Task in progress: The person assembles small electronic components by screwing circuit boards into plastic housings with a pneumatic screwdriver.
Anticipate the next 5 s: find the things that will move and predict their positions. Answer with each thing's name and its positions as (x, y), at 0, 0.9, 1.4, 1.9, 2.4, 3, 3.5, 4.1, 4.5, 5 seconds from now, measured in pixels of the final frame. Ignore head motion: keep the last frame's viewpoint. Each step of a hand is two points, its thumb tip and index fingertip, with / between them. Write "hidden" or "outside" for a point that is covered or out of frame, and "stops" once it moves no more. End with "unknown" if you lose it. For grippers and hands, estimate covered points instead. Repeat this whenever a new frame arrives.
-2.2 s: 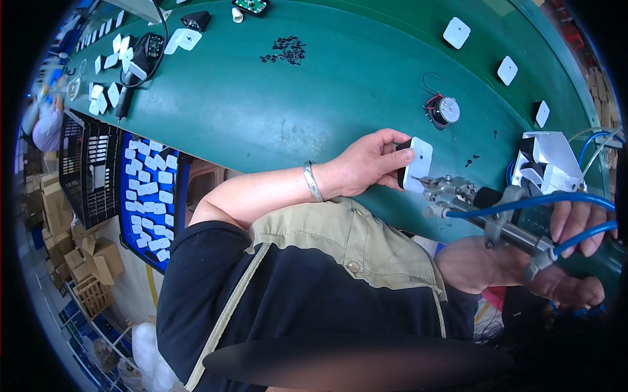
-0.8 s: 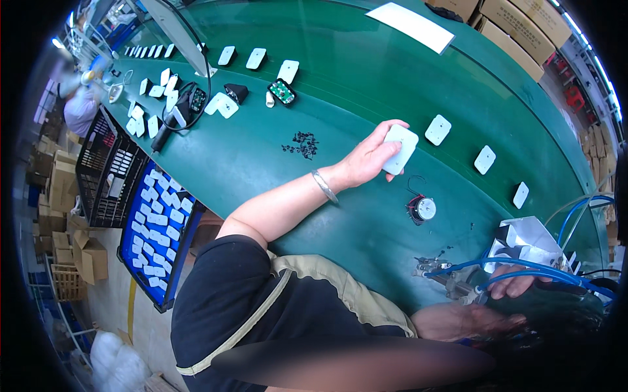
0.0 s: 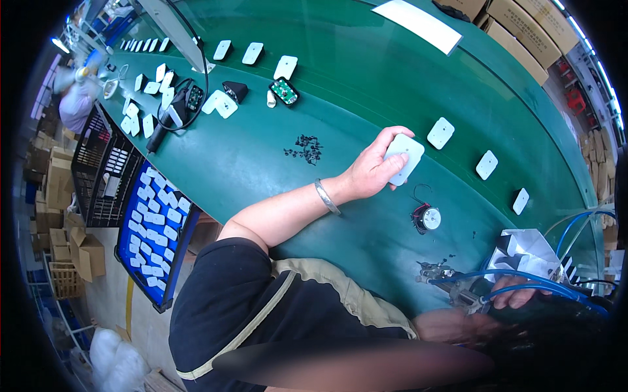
pneumatic screwdriver with blue hoses: (471, 291) (478, 292) (475, 292) (453, 298) (451, 298) (456, 293) (453, 304) (438, 303) (454, 298) (443, 304)
black housing with white cover: (403, 160) (362, 94) stops
black housing with white cover: (441, 132) (432, 133) (422, 163) (382, 263) (387, 267) (377, 252) (389, 250) (391, 259) (384, 245) (393, 255)
left hand: (409, 158)/(416, 137) (447, 131)/(439, 119) (433, 167)/(432, 151) (390, 267)/(393, 251) (397, 270)/(397, 258) (385, 255)/(392, 241) (392, 249)/(400, 238) (391, 253)/(401, 242) (387, 243)/(390, 229) (396, 252)/(402, 242)
right hand: (516, 342)/(548, 281) (512, 347)/(550, 290) (532, 350)/(560, 292) (522, 363)/(558, 298) (520, 367)/(554, 297) (521, 369)/(560, 292) (520, 378)/(555, 312) (498, 377)/(547, 296) (519, 371)/(557, 306) (512, 379)/(550, 311)

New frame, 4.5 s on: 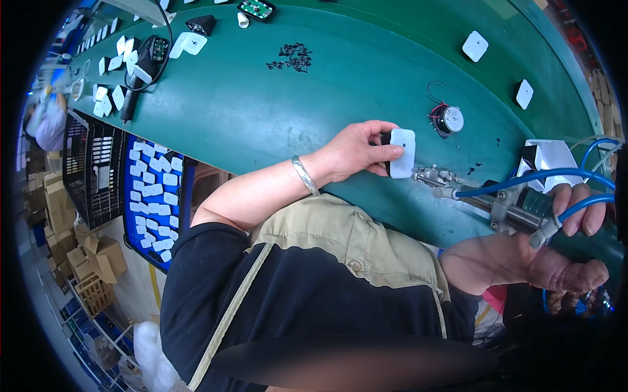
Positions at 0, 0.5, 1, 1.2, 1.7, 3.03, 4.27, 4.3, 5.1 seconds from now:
pneumatic screwdriver with blue hoses: (507, 206) (497, 213) (506, 213) (507, 217) (512, 218) (520, 238) (529, 201) (531, 203) (511, 214)
black housing with white cover: (401, 153) (415, 164) (404, 148) (404, 149) (405, 149) (415, 140) (351, 3) stops
black housing with white cover: (475, 46) (475, 46) (475, 46) (475, 46) (475, 46) (475, 46) (440, 32) (442, 32) (415, 182)
left hand: (406, 149)/(405, 134) (419, 158)/(423, 147) (408, 145)/(408, 130) (408, 146)/(408, 132) (404, 146)/(406, 130) (418, 136)/(421, 123) (451, 32)/(445, 18) (453, 32)/(446, 18) (425, 183)/(423, 168)
right hand: (589, 303)/(619, 220) (586, 314)/(617, 225) (590, 290)/(613, 211) (588, 291)/(610, 216) (589, 291)/(612, 217) (575, 331)/(614, 240) (579, 274)/(602, 207) (581, 276)/(605, 209) (591, 303)/(613, 226)

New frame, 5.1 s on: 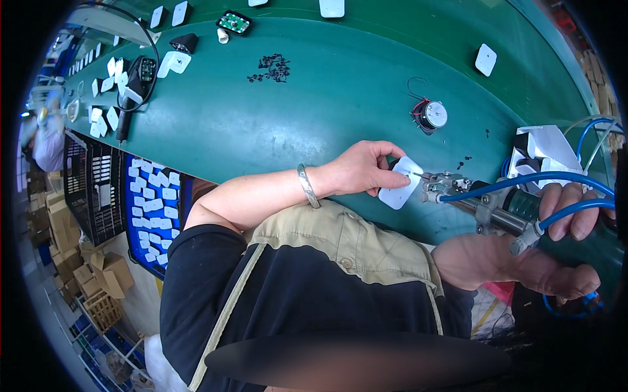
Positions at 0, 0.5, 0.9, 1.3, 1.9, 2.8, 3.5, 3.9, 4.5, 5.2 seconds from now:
pneumatic screwdriver with blue hoses: (493, 210) (476, 200) (497, 210) (490, 224) (489, 228) (490, 219) (485, 212) (485, 244) (509, 204) (512, 206)
black housing with white cover: (400, 182) (397, 185) (382, 160) (396, 168) (402, 168) (398, 165) (397, 156) (379, 116) (331, 10) (331, 10)
black housing with white cover: (486, 60) (486, 60) (486, 60) (486, 60) (486, 60) (486, 60) (486, 60) (486, 60) (457, 38) (434, 77)
left hand: (410, 182)/(410, 167) (408, 182)/(408, 167) (392, 156)/(396, 142) (403, 162)/(410, 149) (409, 164)/(416, 148) (403, 161)/(411, 144) (400, 153)/(407, 136) (388, 101)/(390, 87) (456, 39)/(439, 13) (440, 81)/(442, 64)
right hand: (587, 302)/(610, 215) (570, 300)/(605, 186) (583, 303)/(610, 214) (583, 313)/(603, 226) (569, 335)/(590, 250) (579, 319)/(606, 224) (567, 327)/(603, 228) (552, 334)/(599, 240) (559, 280)/(590, 209) (577, 295)/(609, 209)

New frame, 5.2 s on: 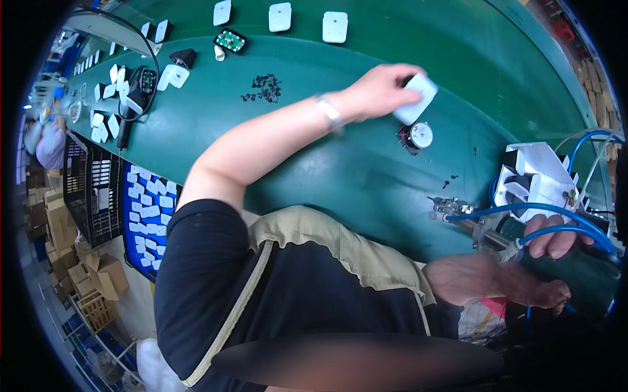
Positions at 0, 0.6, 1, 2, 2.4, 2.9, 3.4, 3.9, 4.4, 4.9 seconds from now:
pneumatic screwdriver with blue hoses: (487, 229) (461, 231) (454, 231) (462, 237) (447, 232) (468, 229) (455, 236) (470, 255) (459, 252) hidden
black housing with white cover: (415, 99) (374, 199) (377, 203) (381, 183) (378, 185) (372, 177) (388, 185) (371, 159) (382, 62) (332, 27)
left hand: (424, 102)/(427, 84) (385, 198)/(389, 182) (388, 203)/(395, 185) (379, 178)/(388, 164) (380, 182)/(389, 165) (369, 174)/(376, 156) (383, 180)/(393, 166) (371, 153)/(377, 137) (389, 58)/(389, 47) (342, 18)/(329, 6)
right hand: (553, 317)/(593, 230) (541, 339)/(597, 231) (541, 333)/(590, 230) (539, 340)/(588, 235) (530, 344)/(584, 244) (561, 331)/(596, 231) (543, 345)/(582, 242) (540, 359)/(582, 282) (567, 271)/(584, 223) (566, 146)/(576, 115)

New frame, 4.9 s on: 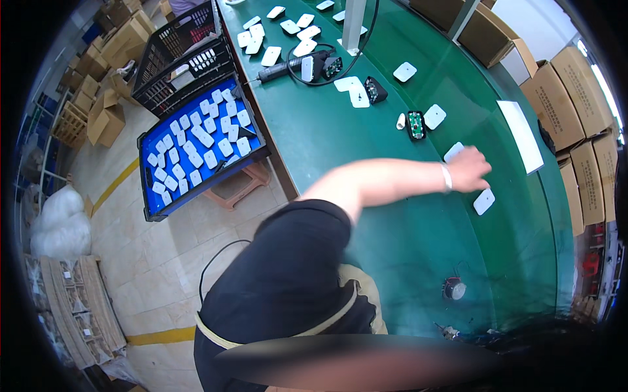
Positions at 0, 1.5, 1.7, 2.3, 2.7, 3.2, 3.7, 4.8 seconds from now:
small cream-white roll: (401, 122) (401, 122) (401, 122) (401, 122) (401, 122) hidden hidden (352, 107)
left hand: (486, 185)/(487, 169) (365, 116)/(365, 80) (367, 114)/(367, 82) (361, 113)/(360, 99) (357, 113)/(358, 95) (437, 119)/(437, 111) (375, 107)/(376, 103) (353, 108)/(350, 108)
right hand: (536, 340)/(551, 328) (383, 182)/(389, 176) (380, 185)/(387, 178) (389, 196)/(395, 190) (398, 196)/(404, 189) (385, 211)/(388, 208) (392, 210)/(395, 206) (394, 212)/(396, 208)

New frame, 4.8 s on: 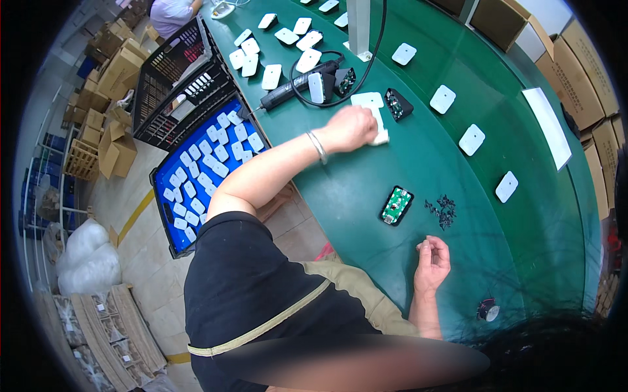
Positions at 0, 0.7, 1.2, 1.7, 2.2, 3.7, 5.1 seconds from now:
small cream-white roll: (379, 140) (352, 62) (352, 62) (352, 62) (352, 62) hidden hidden
loose white cover plate: (378, 120) (372, 119) (374, 126) (384, 134) (387, 135) (432, 311) (441, 318)
tiny black part: hidden hidden hidden (406, 171) (406, 174) (439, 314) (443, 320)
left hand: (375, 127)/(372, 126) (376, 136)/(378, 110) (379, 138)/(384, 99) (385, 150)/(394, 123) (382, 138)/(400, 128) (427, 311)/(443, 298) (436, 321)/(447, 310)
right hand: (430, 244)/(433, 239) (437, 233)/(439, 227) (427, 161)/(429, 156) (426, 166)/(428, 161) (413, 180)/(415, 173) (444, 317)/(458, 310) (445, 323)/(455, 318)

